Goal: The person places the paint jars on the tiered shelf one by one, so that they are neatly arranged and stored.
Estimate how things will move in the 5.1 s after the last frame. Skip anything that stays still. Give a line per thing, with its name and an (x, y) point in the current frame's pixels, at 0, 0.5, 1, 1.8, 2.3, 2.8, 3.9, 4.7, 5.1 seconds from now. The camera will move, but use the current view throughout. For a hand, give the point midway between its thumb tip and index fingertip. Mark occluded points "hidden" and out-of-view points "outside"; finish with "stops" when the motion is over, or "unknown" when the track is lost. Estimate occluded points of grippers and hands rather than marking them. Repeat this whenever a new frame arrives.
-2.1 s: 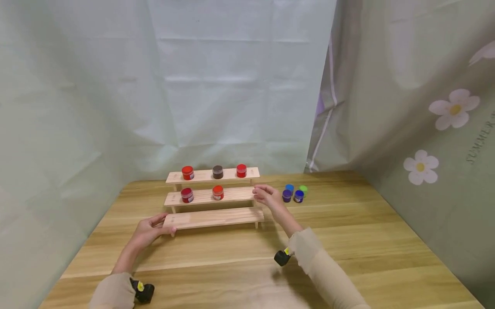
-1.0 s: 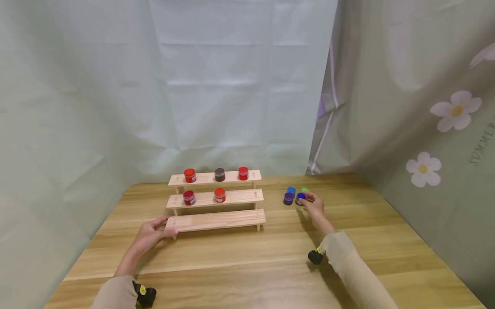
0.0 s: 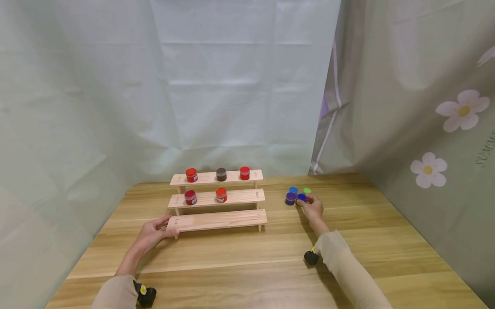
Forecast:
dark blue paint jar: (301, 199) (302, 197) (286, 191) (249, 190) stops
right hand: (294, 199) (294, 196) (278, 190) (241, 189) (238, 191) (246, 186) (285, 195) stops

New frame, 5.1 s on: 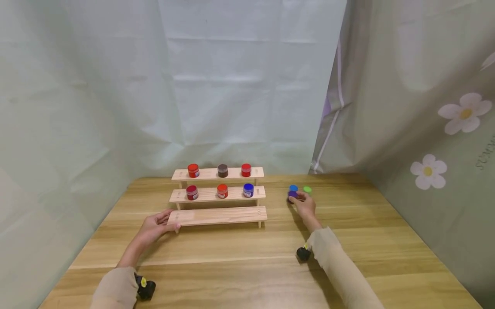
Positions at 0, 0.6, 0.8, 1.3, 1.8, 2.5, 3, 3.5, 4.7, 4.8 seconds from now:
purple paint jar: (292, 197) (292, 189) (290, 183) (269, 172) (218, 189) (191, 216) stops
right hand: (286, 196) (286, 188) (284, 181) (261, 171) (211, 187) (182, 213) (179, 215) (194, 209) (287, 190) (291, 191)

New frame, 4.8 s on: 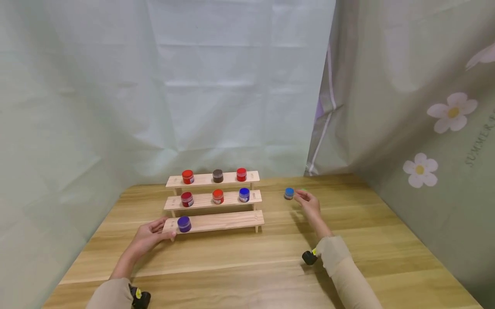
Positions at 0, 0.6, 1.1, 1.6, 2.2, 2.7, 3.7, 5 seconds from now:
lime green paint jar: hidden (302, 194) (302, 194) (302, 196) (299, 189) (282, 182) (223, 214) (217, 219)
right hand: (288, 193) (298, 193) (295, 194) (295, 195) (292, 188) (274, 180) (214, 211) (208, 217)

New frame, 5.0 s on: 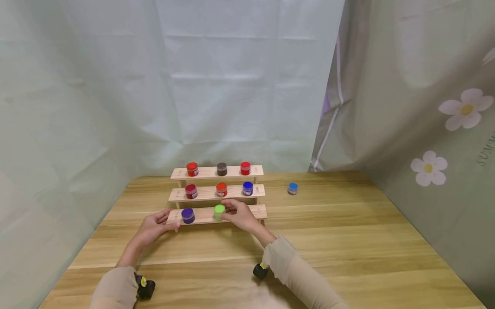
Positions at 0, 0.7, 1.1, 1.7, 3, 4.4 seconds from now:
light blue paint jar: (292, 189) (292, 189) (292, 189) (292, 189) (292, 189) (256, 197)
right hand: (211, 210) (238, 190) (276, 179) (291, 190) (284, 189) (248, 196)

